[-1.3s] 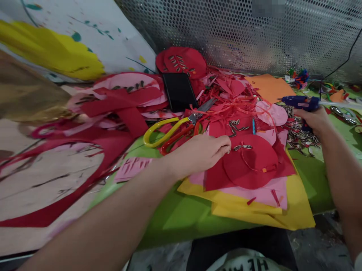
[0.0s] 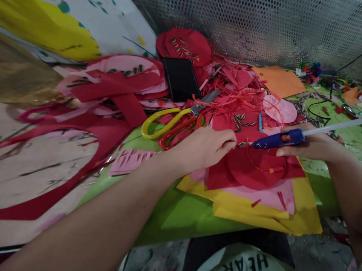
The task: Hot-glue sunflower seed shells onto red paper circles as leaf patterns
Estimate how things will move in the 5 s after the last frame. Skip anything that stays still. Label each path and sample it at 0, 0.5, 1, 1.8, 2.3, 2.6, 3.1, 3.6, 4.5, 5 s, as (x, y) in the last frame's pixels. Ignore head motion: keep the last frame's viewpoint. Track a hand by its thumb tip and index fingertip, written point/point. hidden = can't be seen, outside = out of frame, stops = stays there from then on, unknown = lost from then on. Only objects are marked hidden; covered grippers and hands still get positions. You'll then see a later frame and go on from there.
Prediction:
blue hot glue gun: (282, 140) (282, 140) (285, 140) (285, 138) (288, 135) (320, 106) (297, 107) (301, 103) (308, 96) (319, 89)
left hand: (232, 143)/(232, 148) (232, 143)/(231, 148) (232, 143)/(230, 148) (230, 142)/(230, 148) (232, 142)/(231, 148) (231, 142)/(231, 147) (233, 140)/(233, 145) (234, 136)/(234, 140) stops
right hand: (276, 156)/(280, 149) (274, 156)/(285, 152) (277, 158)/(284, 152) (277, 151)/(272, 146) (279, 148)/(279, 146) (308, 117)/(305, 118) (289, 113)/(291, 110) unknown

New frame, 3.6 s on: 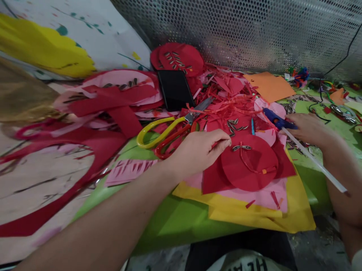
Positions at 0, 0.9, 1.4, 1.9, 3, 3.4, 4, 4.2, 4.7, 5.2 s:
blue hot glue gun: (290, 105) (296, 99) (305, 92) (295, 106) (291, 112) (291, 112) (293, 110) stops
tangle of red ribbon: (231, 107) (231, 107) (231, 107) (231, 107) (239, 105) (213, 83) (224, 87) stops
striped sunflower seed shell: hidden hidden hidden hidden hidden hidden (223, 113) (243, 138) (250, 142) (249, 143)
left hand: (227, 141)/(227, 144) (228, 141)/(228, 145) (228, 140)/(228, 144) (228, 141)/(228, 145) (240, 99)/(238, 101) (222, 73)/(208, 68) (220, 109)/(221, 114) (241, 134)/(240, 141) (250, 144)/(251, 152) (252, 184)/(257, 177)

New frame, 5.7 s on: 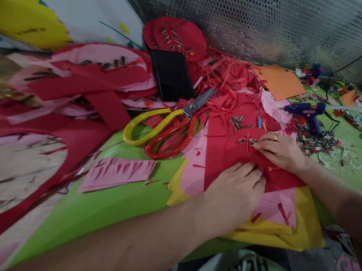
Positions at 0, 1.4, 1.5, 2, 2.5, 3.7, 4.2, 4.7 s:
red paper circle with string stem: (249, 154) (249, 154) (249, 154) (255, 155) (256, 165) (257, 170) stops
striped sunflower seed shell: (252, 145) (251, 146) (252, 146) (253, 157) stops
left hand: (257, 192)/(262, 184) (254, 188)/(258, 180) (254, 188)/(258, 180) (253, 187)/(259, 179) (262, 190)/(257, 186) (243, 119)/(239, 119) (244, 113)/(240, 112) (244, 120)/(242, 118)
right hand: (259, 146)/(253, 150) (259, 153)/(254, 151) (259, 153)/(254, 151) (275, 140)/(260, 137) (273, 140)/(260, 138) (298, 126)/(304, 133) (299, 119)/(305, 116) (296, 119)/(298, 116)

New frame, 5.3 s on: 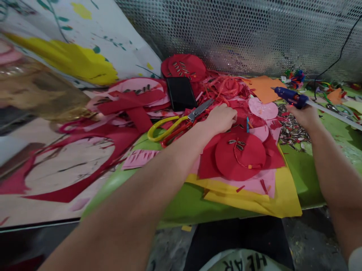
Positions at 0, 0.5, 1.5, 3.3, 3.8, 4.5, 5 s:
blue hot glue gun: (291, 97) (283, 106) (259, 131) hidden (257, 133) (255, 135) (268, 117)
striped sunflower seed shell: hidden (232, 115) (224, 129) (225, 137) (226, 139) (226, 138) (233, 143)
left hand: (233, 121)/(234, 121) (231, 113)/(231, 114) (217, 130)/(224, 130) (217, 137)/(222, 140) (219, 138)/(221, 142) (220, 139)/(221, 143) (226, 142)/(228, 146)

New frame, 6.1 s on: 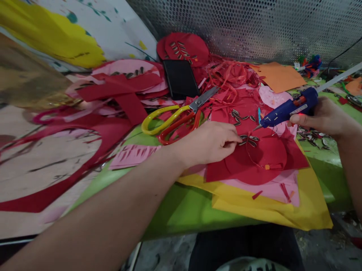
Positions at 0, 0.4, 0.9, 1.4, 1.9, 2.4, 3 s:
blue hot glue gun: (291, 108) (290, 108) (291, 110) (293, 106) (296, 102) stops
left hand: (233, 142)/(242, 147) (230, 144)/(243, 147) (233, 145)/(242, 148) (230, 141)/(241, 145) (234, 125)/(236, 122) (235, 124)/(236, 126) (231, 127)/(235, 126)

